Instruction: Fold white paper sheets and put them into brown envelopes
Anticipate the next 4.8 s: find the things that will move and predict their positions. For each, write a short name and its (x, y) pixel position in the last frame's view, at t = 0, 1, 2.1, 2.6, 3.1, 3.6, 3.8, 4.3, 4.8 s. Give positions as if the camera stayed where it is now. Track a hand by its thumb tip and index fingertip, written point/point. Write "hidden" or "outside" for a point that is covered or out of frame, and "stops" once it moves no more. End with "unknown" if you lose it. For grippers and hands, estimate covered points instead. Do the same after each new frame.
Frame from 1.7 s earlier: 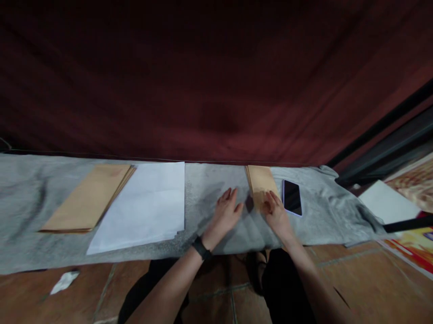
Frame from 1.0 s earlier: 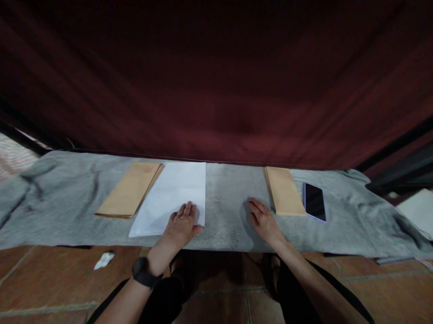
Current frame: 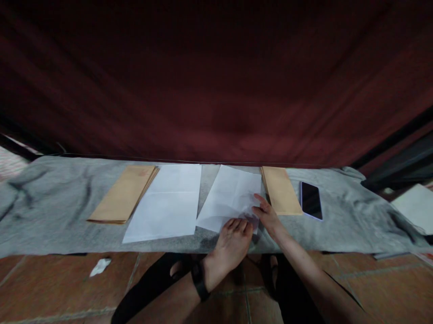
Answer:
left hand: (249, 234)/(253, 231) (238, 224)/(237, 209) (236, 222)/(238, 203) (229, 216)/(225, 200) (222, 215)/(213, 200) (233, 204)/(228, 191) (233, 195)/(232, 183) (222, 188)/(217, 179) (220, 185)/(215, 175)
right hand: (253, 208)/(253, 195) (251, 205)/(249, 197) (230, 216)/(228, 201) (235, 219)/(238, 202) (244, 225)/(249, 206) (245, 204)/(243, 192) (238, 190)/(234, 183) (236, 192)/(239, 182) (245, 190)/(249, 180)

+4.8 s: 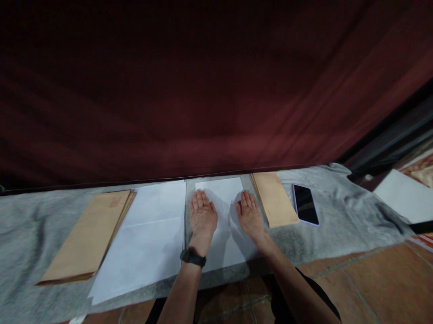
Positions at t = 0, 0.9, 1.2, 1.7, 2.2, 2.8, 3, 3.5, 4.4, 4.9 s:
left hand: (209, 204)/(203, 192) (213, 199)/(208, 189) (214, 196)/(207, 187) (220, 201)/(215, 189) (209, 205)/(202, 195) (226, 219)/(223, 204) (220, 218)/(214, 203) (211, 226)/(204, 211) (210, 258)/(223, 246) (203, 258)/(206, 250)
right hand: (238, 205)/(241, 193) (224, 191)/(227, 181) (230, 194)/(234, 183) (235, 211)/(235, 197) (241, 212)/(245, 199) (233, 227)/(231, 211) (238, 226)/(237, 208) (244, 230)/(243, 213) (253, 253)/(235, 238) (253, 242)/(248, 243)

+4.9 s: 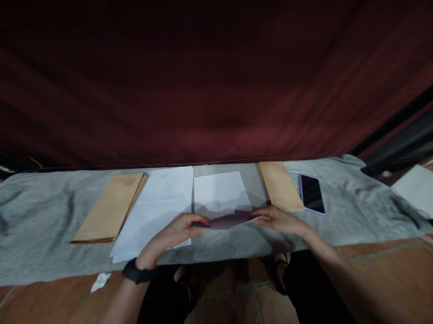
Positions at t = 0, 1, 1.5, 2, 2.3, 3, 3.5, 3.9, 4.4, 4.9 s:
left hand: (207, 232)/(210, 226) (207, 213)/(205, 219) (199, 208)/(198, 213) (200, 201)/(197, 200) (199, 197)/(196, 197) (200, 194)/(197, 194) (195, 194)/(197, 189) (230, 201)/(222, 187) (218, 197)/(207, 187) (217, 197)/(211, 185)
right hand: (254, 221)/(250, 223) (249, 200)/(249, 204) (247, 198)/(249, 201) (244, 192)/(248, 192) (244, 188)/(248, 188) (229, 191)/(229, 180) (222, 200)/(220, 187) (226, 200)/(220, 188) (234, 193)/(236, 181) (240, 190)/(242, 179)

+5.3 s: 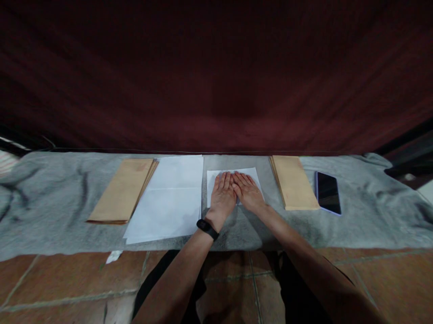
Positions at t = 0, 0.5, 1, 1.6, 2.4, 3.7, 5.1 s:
left hand: (233, 190)/(233, 177) (233, 185)/(232, 173) (228, 183)/(224, 171) (222, 187)/(213, 175) (235, 200)/(235, 185) (238, 208)/(239, 191) (238, 216)/(239, 197)
right hand: (234, 186)/(232, 176) (235, 181)/(234, 172) (239, 180)/(240, 170) (251, 183)/(255, 172) (238, 200)/(237, 185) (243, 204)/(240, 188) (238, 213)/(237, 195)

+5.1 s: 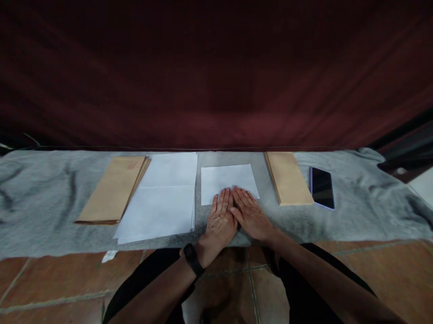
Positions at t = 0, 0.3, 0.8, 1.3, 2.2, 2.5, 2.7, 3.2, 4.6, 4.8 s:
left hand: (232, 213)/(233, 194) (231, 212)/(230, 193) (225, 205)/(217, 190) (223, 201)/(217, 185) (227, 190)/(223, 176) (220, 188)/(212, 175) (216, 189)/(207, 177) (230, 184)/(229, 171) (234, 195)/(228, 179) (243, 203)/(236, 184)
right hand: (231, 210)/(231, 192) (233, 211)/(235, 192) (241, 203)/(248, 185) (245, 199)/(253, 182) (238, 190)/(241, 176) (241, 188)/(250, 175) (245, 188)/(254, 175) (233, 182)/(232, 171) (251, 184)/(256, 173) (253, 184)/(256, 178)

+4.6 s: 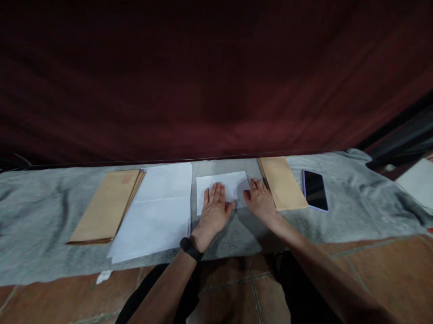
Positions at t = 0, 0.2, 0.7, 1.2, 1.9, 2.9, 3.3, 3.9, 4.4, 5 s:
white paper sheet: (223, 191) (223, 191) (223, 185) (221, 174) (228, 195) stops
left hand: (230, 203)/(223, 187) (240, 211)/(231, 192) (233, 205)/(231, 186) (209, 184)/(214, 178) (207, 202)/(201, 185) (242, 217)/(232, 196) (235, 214)/(222, 195) (221, 212)/(210, 195) (229, 204)/(227, 189) (225, 194)/(222, 181)
right hand: (246, 191)/(251, 180) (248, 191)/(251, 185) (243, 184)/(245, 189) (247, 181)/(238, 182) (248, 195)/(244, 191) (233, 216)/(226, 199) (238, 208)/(235, 193) (247, 206)/(249, 190) (237, 199)/(235, 185) (232, 194)/(231, 182)

